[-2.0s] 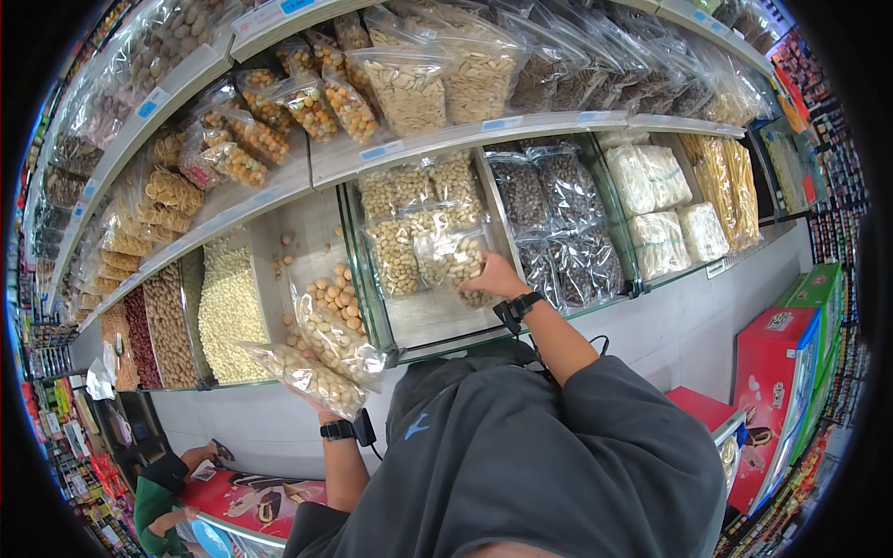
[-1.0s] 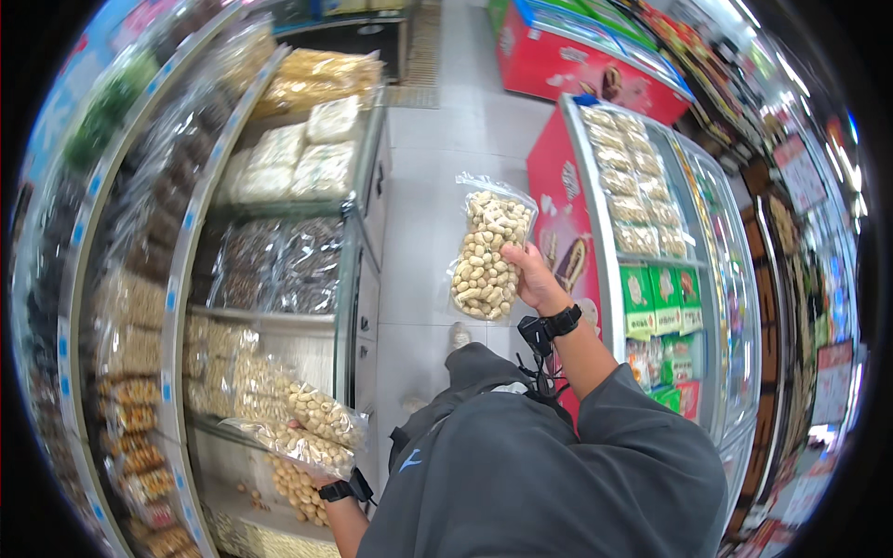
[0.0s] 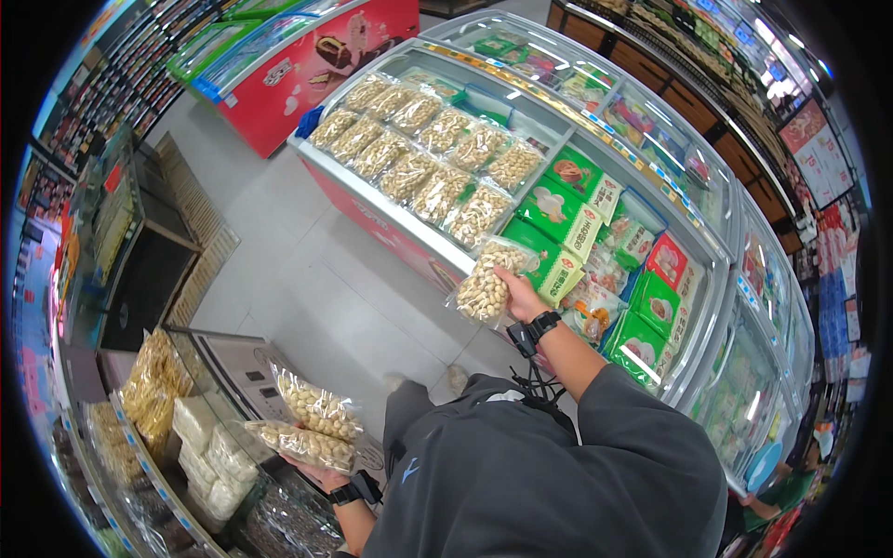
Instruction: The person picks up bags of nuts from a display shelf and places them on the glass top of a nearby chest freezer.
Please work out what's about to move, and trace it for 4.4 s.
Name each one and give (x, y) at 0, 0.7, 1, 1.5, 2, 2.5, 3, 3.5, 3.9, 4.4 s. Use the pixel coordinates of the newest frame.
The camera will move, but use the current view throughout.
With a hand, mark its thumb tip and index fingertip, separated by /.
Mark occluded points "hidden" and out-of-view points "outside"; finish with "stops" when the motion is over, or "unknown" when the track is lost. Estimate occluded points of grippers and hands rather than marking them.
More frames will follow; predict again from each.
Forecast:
clear bag of pistachios: (493, 279) (476, 238) (468, 210) (469, 209) stops
clear bag of pistachios: (303, 445) (264, 308) (272, 272) (366, 200) (421, 182) (393, 171) (393, 160) stops
clear bag of pistachios: (317, 405) (304, 296) (311, 272) (395, 224) (446, 221) stops
left hand: (279, 453)/(298, 423) (234, 303)/(265, 289) (247, 257)/(280, 250) (355, 177)/(373, 185) (417, 165)/(423, 176) (395, 159)/(393, 169) (387, 165)/(394, 143) (381, 162)/(391, 143) (386, 183)/(390, 184) (405, 272)/(408, 272)
right hand: (496, 269)/(492, 269) (473, 232)/(485, 239) (470, 201)/(485, 209) (485, 207)/(498, 212) (529, 270)/(523, 273) (482, 221)/(483, 224) (461, 218)/(464, 222) (435, 235)/(441, 238) (436, 320)/(443, 322) (420, 444)/(428, 445)

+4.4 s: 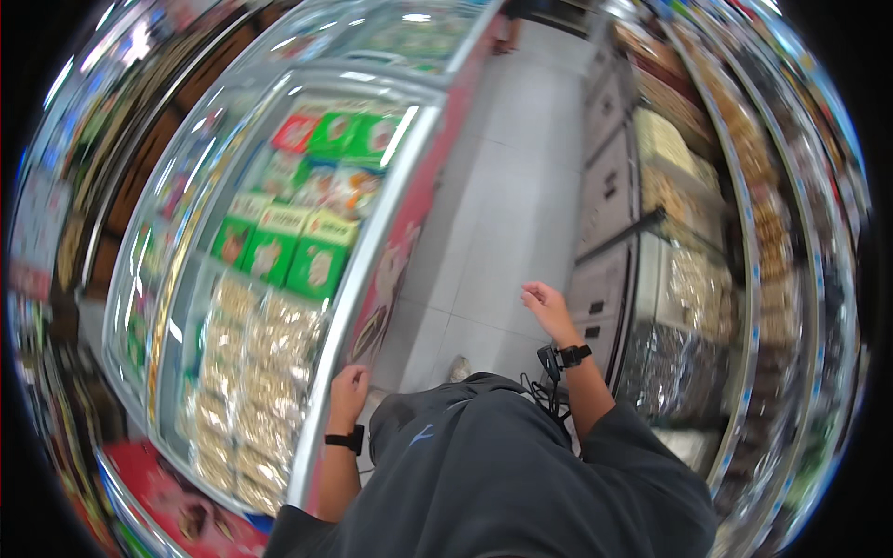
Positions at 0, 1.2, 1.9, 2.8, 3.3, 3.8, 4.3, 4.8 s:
clear bag of pistachios: hidden (689, 290) (689, 290) (686, 286) (690, 204) (680, 173) (692, 207) (684, 209)
clear bag of pistachios: hidden (686, 267) (686, 267) (686, 267) (686, 267) (669, 280) (683, 257) (686, 236)
left hand: (365, 374)/(364, 371) (570, 208)/(572, 208) (620, 189)/(622, 190) (677, 198)/(678, 200) (687, 198)/(685, 206) (680, 161)/(679, 177) (696, 195)/(695, 214) (696, 203)/(693, 225)
right hand: (525, 296)/(524, 289) (661, 305)/(661, 313) (671, 299)/(663, 320) (685, 284)/(678, 292) (696, 242)/(689, 255) (671, 271)/(662, 291) (686, 261)/(685, 270) (723, 260)/(713, 262)

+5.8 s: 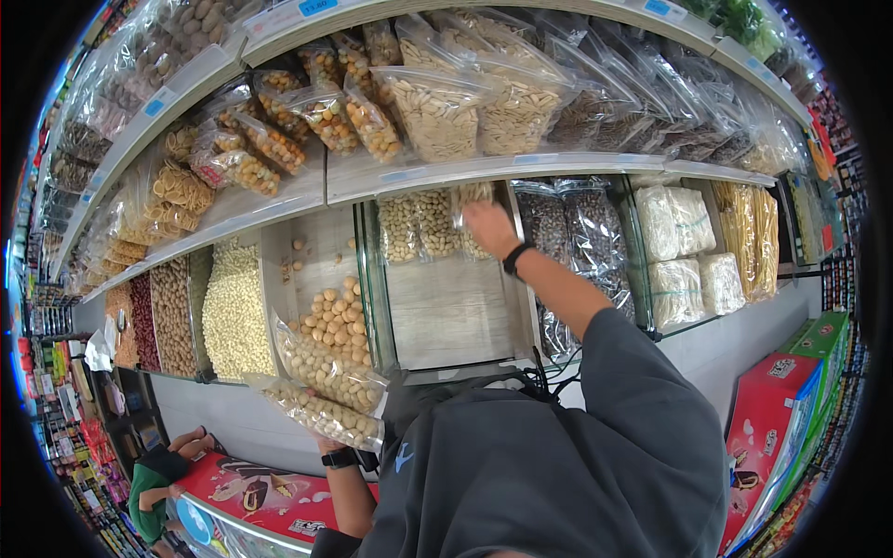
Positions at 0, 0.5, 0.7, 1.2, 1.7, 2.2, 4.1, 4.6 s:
clear bag of pistachios: (317, 411) (319, 404) (313, 409) (291, 433) (301, 431) (362, 443) (713, 440) (738, 462)
clear bag of pistachios: (330, 369) (333, 361) (330, 370) (301, 393) (319, 406) (402, 433) (716, 467) (737, 485)
clear bag of pistachios: (473, 199) (469, 218) (468, 220) (448, 264) (487, 366) (611, 478) (662, 541) (695, 517)
right hand: (476, 223)/(471, 214) (464, 247)/(481, 216) (460, 245)/(493, 218) (457, 277)/(455, 277) (509, 375)/(501, 341) (604, 489)/(614, 466) (657, 543)/(653, 539) (692, 517)/(683, 517)

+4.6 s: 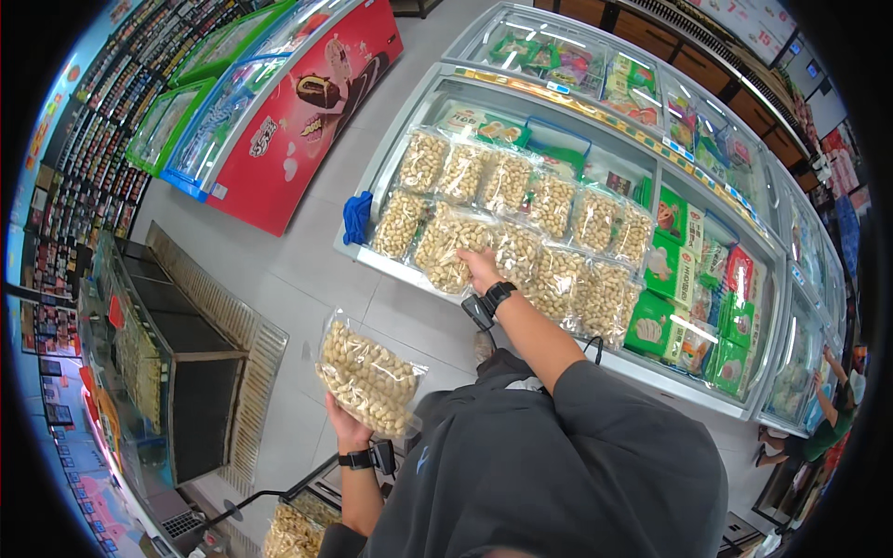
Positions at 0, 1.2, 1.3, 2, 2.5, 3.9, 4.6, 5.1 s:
clear bag of pistachios: (363, 396) (400, 213) (397, 211) (434, 154) (437, 149) hidden hidden hidden
clear bag of pistachios: (374, 363) (411, 212) (411, 212) (411, 212) (411, 212) hidden hidden hidden
left hand: (325, 391)/(350, 368) (398, 208)/(406, 209) (398, 203)/(406, 206) (433, 146)/(426, 135) (134, 157)/(150, 186) outside outside outside
right hand: (456, 251)/(466, 245) (487, 274)/(498, 266) (489, 275)/(499, 267) (513, 312)/(516, 305) (498, 269)/(499, 265) outside/(499, 557) outside outside

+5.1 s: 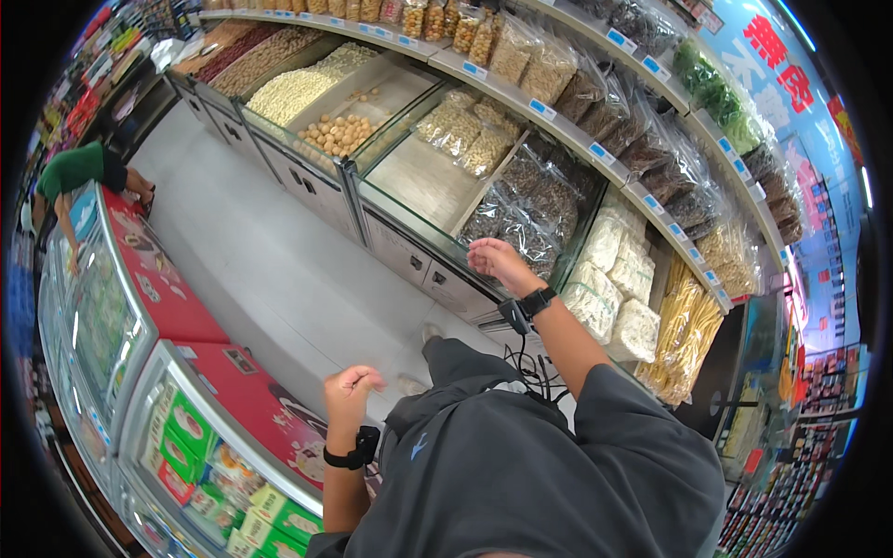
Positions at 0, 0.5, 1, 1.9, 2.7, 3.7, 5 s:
clear bag of pistachios: (486, 151) (486, 151) (487, 145) (391, 101) (350, 103) (350, 112) hidden
clear bag of pistachios: (460, 134) (460, 134) (460, 134) (460, 134) (461, 159) (372, 133) hidden
left hand: (373, 375)/(376, 376) (339, 261)/(338, 261) (325, 195)/(321, 194) (390, 122)/(397, 129) (329, 110)/(348, 128) (335, 109)/(363, 129) unknown
right hand: (477, 249)/(472, 247) (468, 173)/(472, 177) (463, 162)/(499, 171) (378, 139)/(414, 134) (457, 157)/(463, 171) (474, 129)/(469, 134) (469, 143)/(469, 155)

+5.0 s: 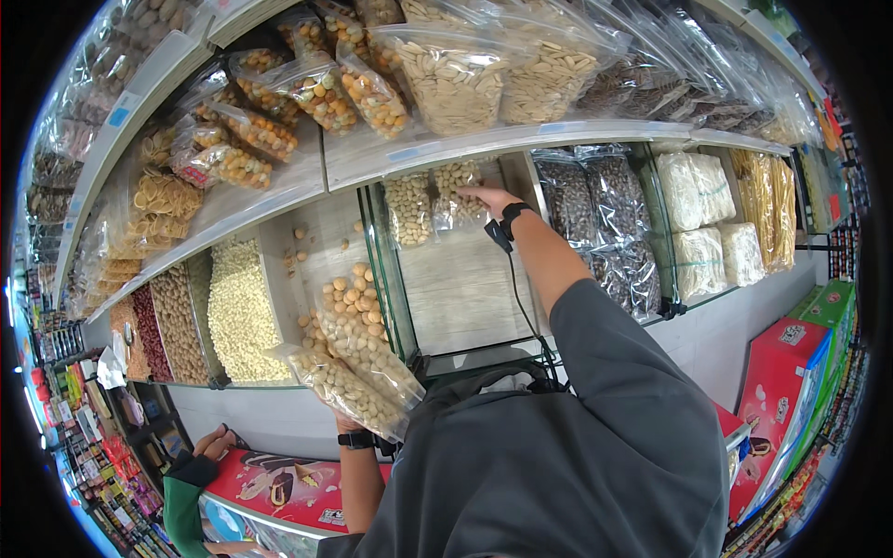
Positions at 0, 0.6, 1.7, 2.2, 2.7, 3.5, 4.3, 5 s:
clear bag of pistachios: hidden hidden hidden hidden (727, 412) (735, 463) (667, 524) (687, 515)
clear bag of pistachios: hidden hidden hidden hidden (720, 430) (721, 479) (659, 531) (664, 528)
clear bag of pistachios: (458, 191) (462, 244) (668, 492) (635, 533) (642, 538) (627, 543) (639, 542) (639, 542)
right hand: (451, 192)/(455, 192) (465, 270)/(465, 244) (668, 497)/(669, 480) (633, 533)/(632, 525) (635, 540)/(630, 535) (636, 535)/(622, 533) (605, 548)/(601, 545) (616, 533)/(612, 529)

